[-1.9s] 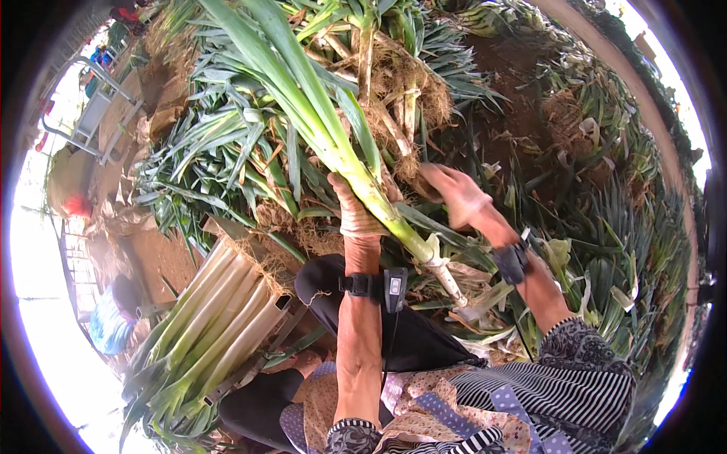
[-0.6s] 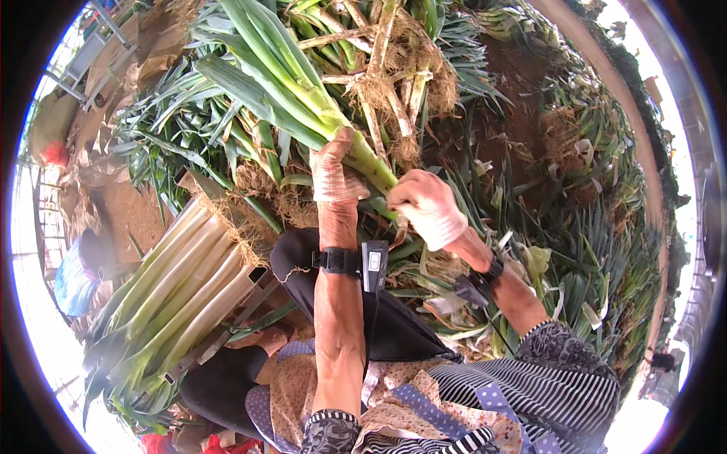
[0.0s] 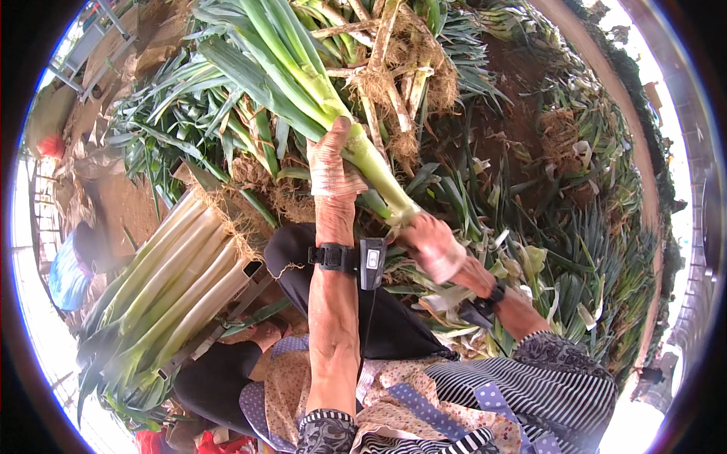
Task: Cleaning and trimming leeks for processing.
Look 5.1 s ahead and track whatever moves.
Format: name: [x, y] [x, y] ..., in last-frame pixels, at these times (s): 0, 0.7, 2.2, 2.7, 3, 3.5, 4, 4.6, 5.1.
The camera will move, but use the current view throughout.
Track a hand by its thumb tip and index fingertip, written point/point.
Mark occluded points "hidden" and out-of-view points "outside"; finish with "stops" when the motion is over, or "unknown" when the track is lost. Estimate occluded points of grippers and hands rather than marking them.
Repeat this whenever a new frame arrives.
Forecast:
leek with long white stalk: [354, 142] [332, 154] [356, 152] [331, 159] [342, 170] [341, 176] [343, 190] [343, 212] [294, 314]
left hand: [346, 122]/[331, 108] [265, 149]/[325, 105] [340, 119]/[348, 118] [310, 105]/[324, 105] [299, 111]/[343, 96] [291, 114]/[319, 120] [249, 130]/[277, 136] [214, 167]/[264, 160] [195, 312]/[233, 283]
right hand: [410, 247]/[399, 239] [410, 253]/[418, 223] [373, 202]/[365, 186] [466, 315]/[464, 307] [432, 250]/[448, 198] [435, 269]/[421, 261] [532, 370]/[541, 362] [473, 303]/[512, 258] [394, 317]/[398, 274]

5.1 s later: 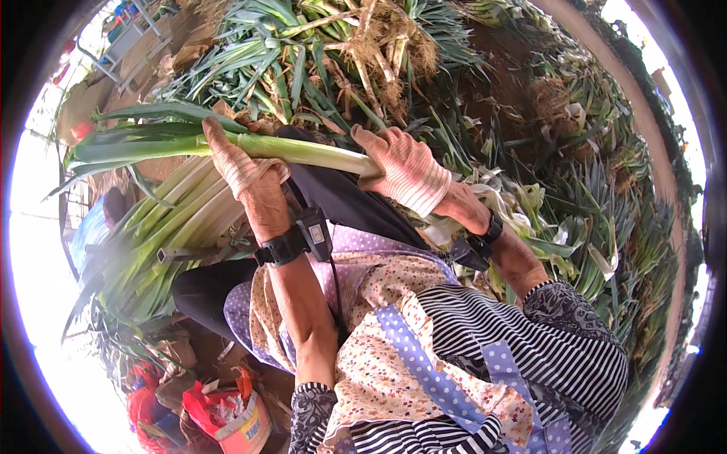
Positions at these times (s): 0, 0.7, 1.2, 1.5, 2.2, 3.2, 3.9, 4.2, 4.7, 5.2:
leek with long white stalk: [273, 148] [252, 163] [261, 183] [255, 184] [274, 168] [258, 171] [267, 183] [264, 195] [264, 194] [258, 192]
left hand: [207, 119]/[236, 126] [187, 142]/[213, 140] [188, 166]/[192, 172] [172, 175]/[191, 159] [217, 140]/[241, 133] [183, 185]/[229, 151] [199, 179]/[229, 168] [192, 184]/[202, 189] [164, 209]/[197, 181] [166, 194]/[185, 188]
right hand: [365, 189]/[356, 128] [355, 191]/[337, 145] [449, 231]/[435, 208] [480, 208]/[482, 192] [443, 82]/[422, 74] [321, 133]/[324, 105] [360, 182]/[362, 172] [421, 173]/[430, 170] [485, 191]/[488, 190] [431, 164]/[438, 146]

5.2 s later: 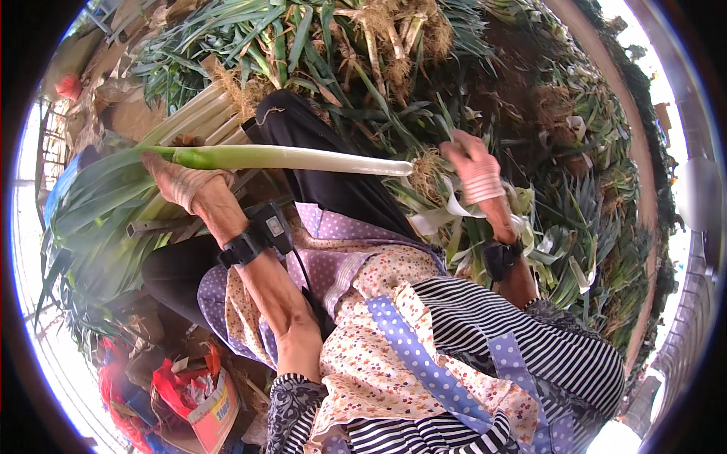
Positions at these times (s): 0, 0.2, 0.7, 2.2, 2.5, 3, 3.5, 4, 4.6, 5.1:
leek with long white stalk: [250, 157] [244, 147] [203, 139] [148, 229] [150, 220] [154, 220] [155, 222] [151, 222] [116, 247] hidden
leek with long white stalk: hidden hidden hidden [134, 208] [134, 208] [134, 208] [134, 208] [134, 208] [89, 206] [129, 186]
left hand: [143, 152]/[165, 145] [158, 143]/[178, 135] [148, 126]/[179, 95] [109, 236]/[77, 226] [135, 253]/[121, 239] [140, 248]/[125, 230] [140, 247]/[130, 231] [137, 245]/[128, 231] [56, 234]/[35, 235] [86, 214]/[100, 179]
right hand: [443, 154]/[453, 136] [412, 147]/[410, 135] [471, 153]/[477, 141] [258, 128]/[254, 118] [258, 124]/[256, 113] [263, 127]/[259, 119] [264, 135]/[265, 128] [253, 130]/[252, 127] [204, 142]/[210, 124] [299, 173]/[312, 158]

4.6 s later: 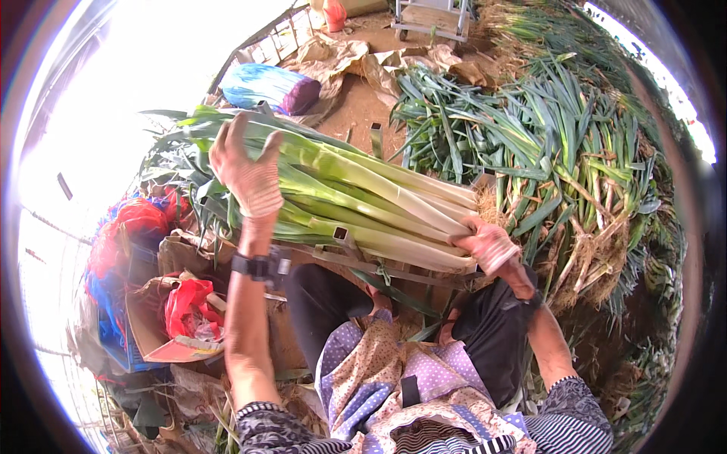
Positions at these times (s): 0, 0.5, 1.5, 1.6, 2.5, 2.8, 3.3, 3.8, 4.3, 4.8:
leek with long white stalk: [335, 168] [392, 212] [501, 256] [483, 245] [466, 298] [471, 304] [453, 297] [440, 297] [442, 300] [453, 309]
left hand: [289, 142]/[274, 114] [329, 170]/[363, 166] [464, 208]/[495, 193] [436, 201]/[481, 193] [479, 250]/[469, 278] [481, 260]/[475, 283] [467, 249]/[454, 268] [444, 243]/[431, 263] [448, 262]/[436, 281] [462, 284]/[450, 295]
right hand: [451, 242]/[457, 229] [493, 328]/[497, 320] [553, 376]/[552, 375] [552, 406]/[554, 406] [538, 338]/[537, 331] [492, 339]/[506, 308] [572, 383]/[566, 380] [532, 428]/[533, 427] [506, 350]/[537, 334] [514, 322]/[528, 309]

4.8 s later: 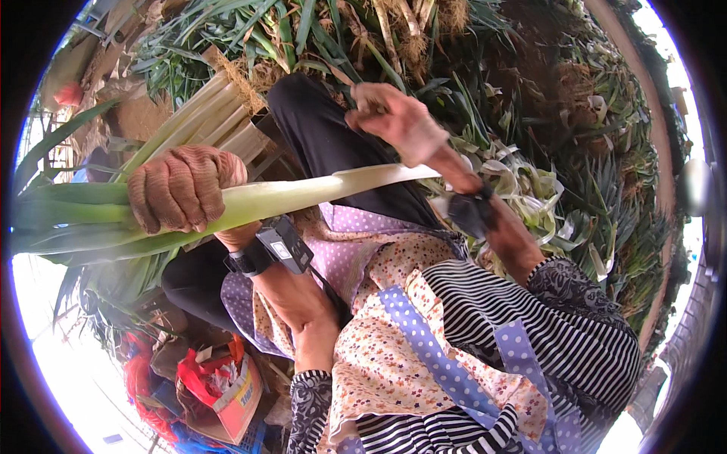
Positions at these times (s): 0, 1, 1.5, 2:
leek with long white stalk: [241, 203] [272, 220] [270, 206] [234, 183]
left hand: [145, 215]/[161, 231] [162, 280]/[171, 285] [148, 224]/[172, 243] [121, 182]/[147, 182]
right hand: [356, 127]/[359, 100] [450, 139]/[457, 136] [470, 163]/[470, 161] [454, 161]/[460, 144]

